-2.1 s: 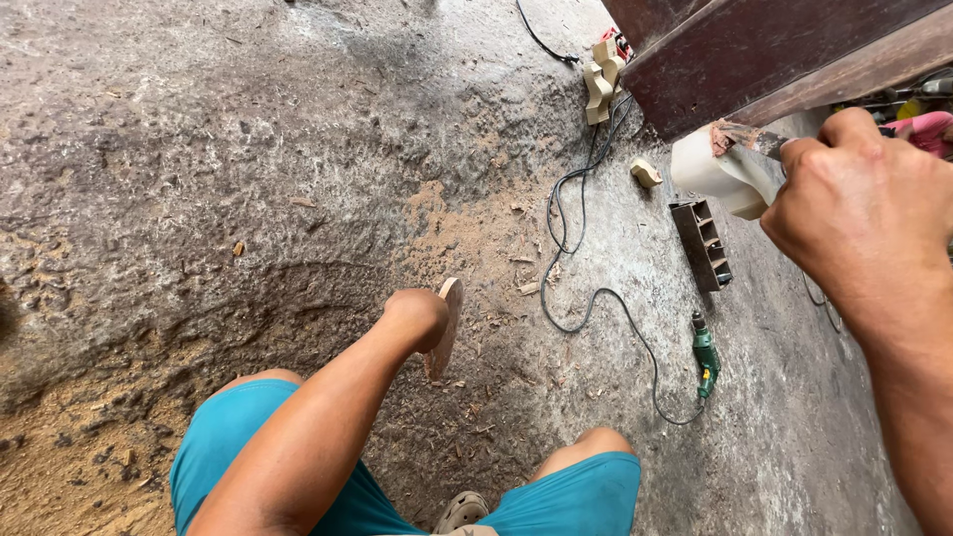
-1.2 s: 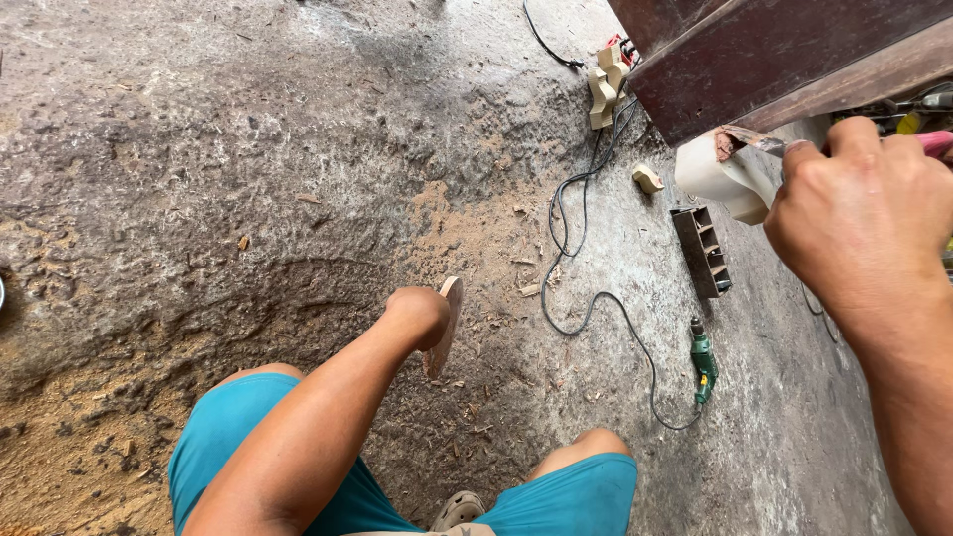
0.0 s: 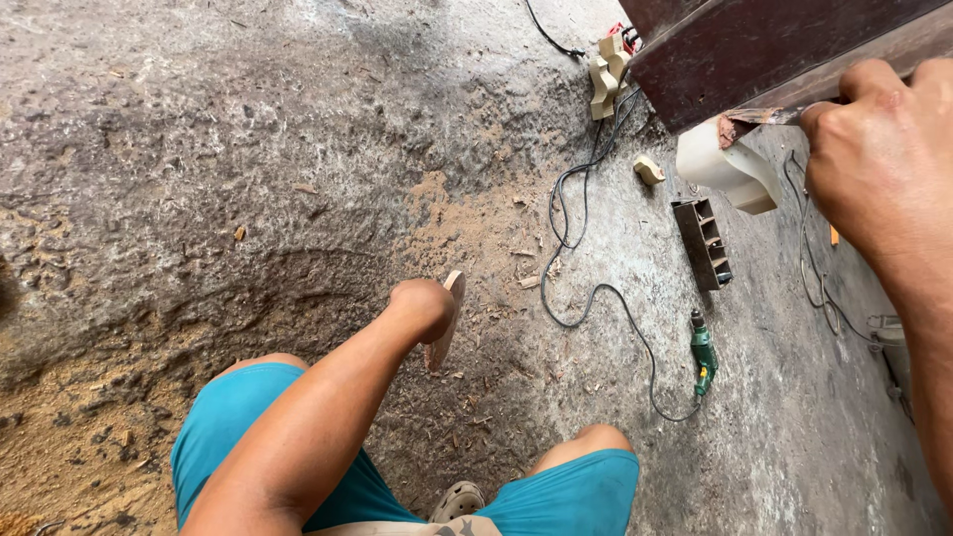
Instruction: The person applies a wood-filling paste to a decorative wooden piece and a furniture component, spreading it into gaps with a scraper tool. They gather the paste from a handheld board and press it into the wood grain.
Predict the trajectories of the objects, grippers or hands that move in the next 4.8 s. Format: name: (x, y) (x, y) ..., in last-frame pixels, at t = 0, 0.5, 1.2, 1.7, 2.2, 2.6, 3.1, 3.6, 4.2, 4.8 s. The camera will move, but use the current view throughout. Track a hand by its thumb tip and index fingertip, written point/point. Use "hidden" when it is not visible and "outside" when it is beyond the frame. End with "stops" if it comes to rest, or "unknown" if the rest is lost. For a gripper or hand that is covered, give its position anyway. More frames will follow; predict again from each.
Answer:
metal scraper knife with dark handle: (783, 115) (786, 109) (776, 133) (775, 157) (795, 139) (732, 191) (726, 184) (704, 204) (714, 177) (773, 184)
right hand: (839, 130)/(832, 126) (849, 137)/(832, 123) (823, 163)/(834, 154) (824, 204)/(820, 178) (813, 207)/(811, 173) (747, 253)/(746, 218) (719, 244)/(732, 207) (705, 252)/(720, 217) (699, 231)/(718, 195) (811, 234)/(796, 208)

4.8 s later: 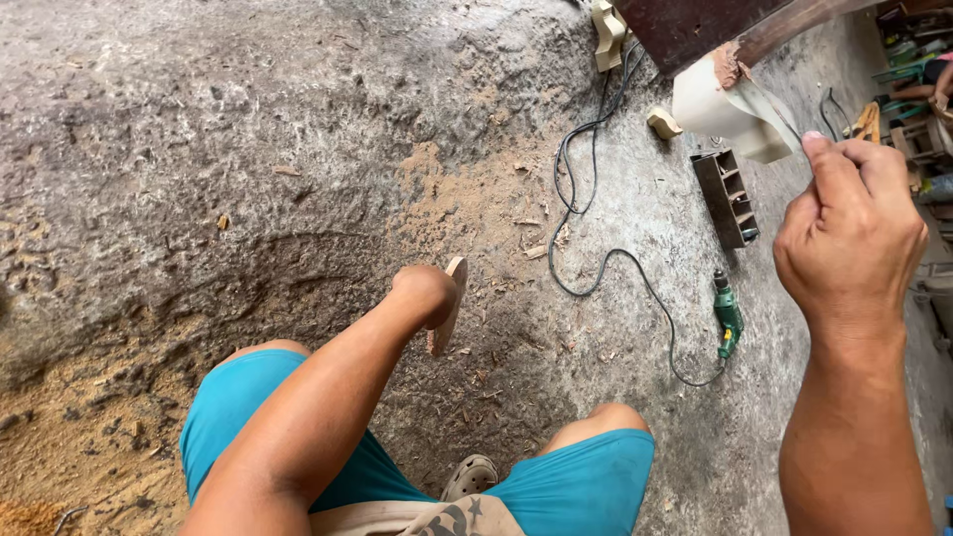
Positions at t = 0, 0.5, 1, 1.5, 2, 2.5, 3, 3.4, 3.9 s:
round wooden board with filler paste: (448, 305) (447, 308) (449, 311) (448, 311) (450, 305) (457, 308) (459, 297) (433, 276) (504, 315)
metal scraper knife with dark handle: (782, 124) (770, 115) (764, 121) (743, 127) (733, 174) (601, 283) (576, 272) (590, 240) (590, 207)
left hand: (422, 319)/(431, 300) (423, 322)/(432, 304) (425, 320)/(429, 304) (422, 322)/(428, 306) (421, 317)/(429, 303) (420, 312)/(428, 309) (418, 305)/(425, 301) (402, 293)/(402, 287) (480, 353)/(478, 344)
right hand: (828, 180)/(810, 149) (820, 175)/(804, 148) (805, 209)/(799, 164) (776, 183)/(769, 160) (781, 210)/(759, 181) (633, 302)/(613, 276) (617, 301)/(600, 275) (629, 254)/(613, 239) (609, 203)/(601, 196)

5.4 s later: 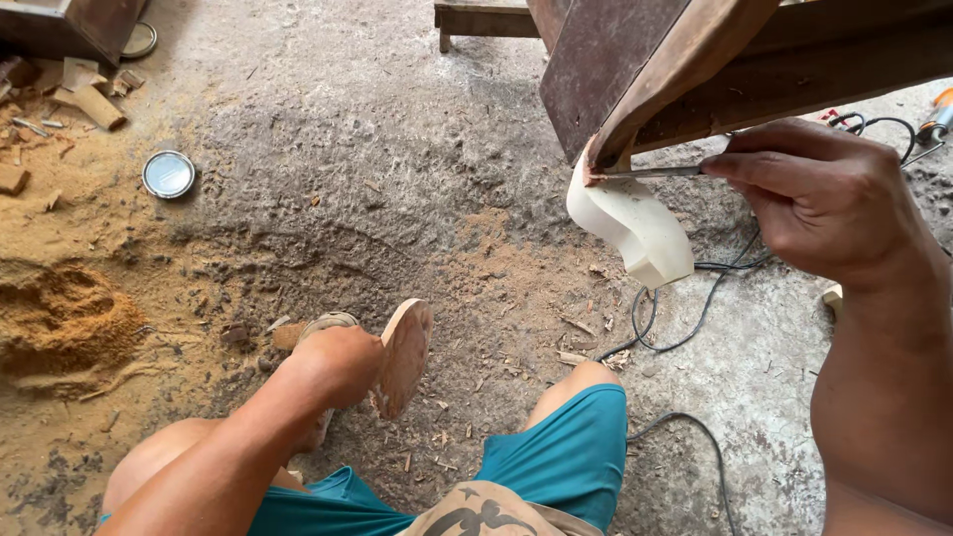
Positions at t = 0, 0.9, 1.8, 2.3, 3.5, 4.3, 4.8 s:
right hand: (741, 168)/(707, 169) (759, 144)/(719, 144) (734, 144)/(700, 145) (759, 156)/(706, 149) (704, 173)/(698, 161) (718, 164)/(704, 172) (727, 176)/(716, 168)

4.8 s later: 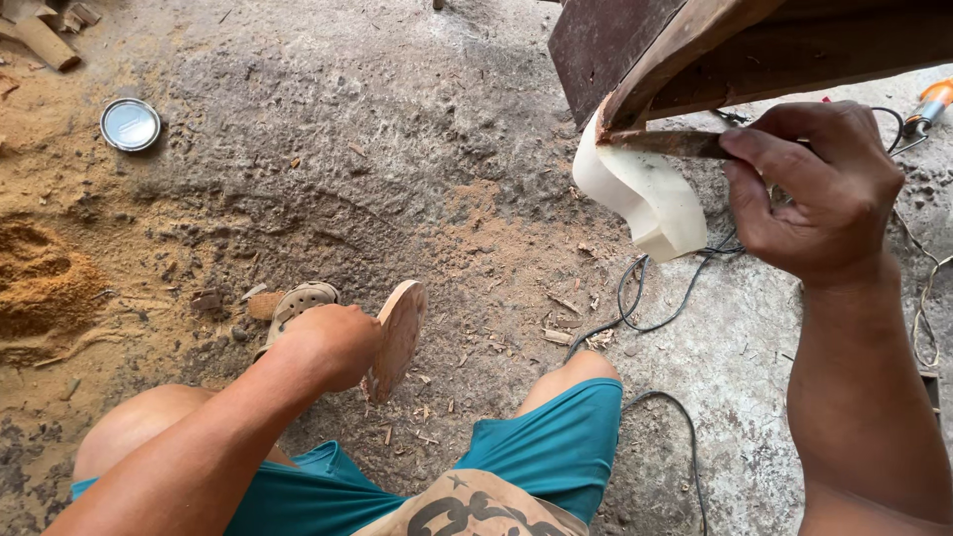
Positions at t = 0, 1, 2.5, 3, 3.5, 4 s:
metal scraper knife with dark handle: (685, 143) (678, 145) (709, 134) (678, 129) (684, 135) (668, 159)
left hand: (341, 358)/(354, 352) (344, 361)/(356, 351) (350, 359)/(361, 348) (359, 355)/(369, 343) (366, 355)/(374, 346) (369, 352)/(376, 340)
right hand: (747, 148)/(739, 138) (727, 149)/(716, 140) (761, 124)/(746, 117) (727, 126)/(703, 112) (746, 152)/(721, 128) (726, 184)/(713, 172)

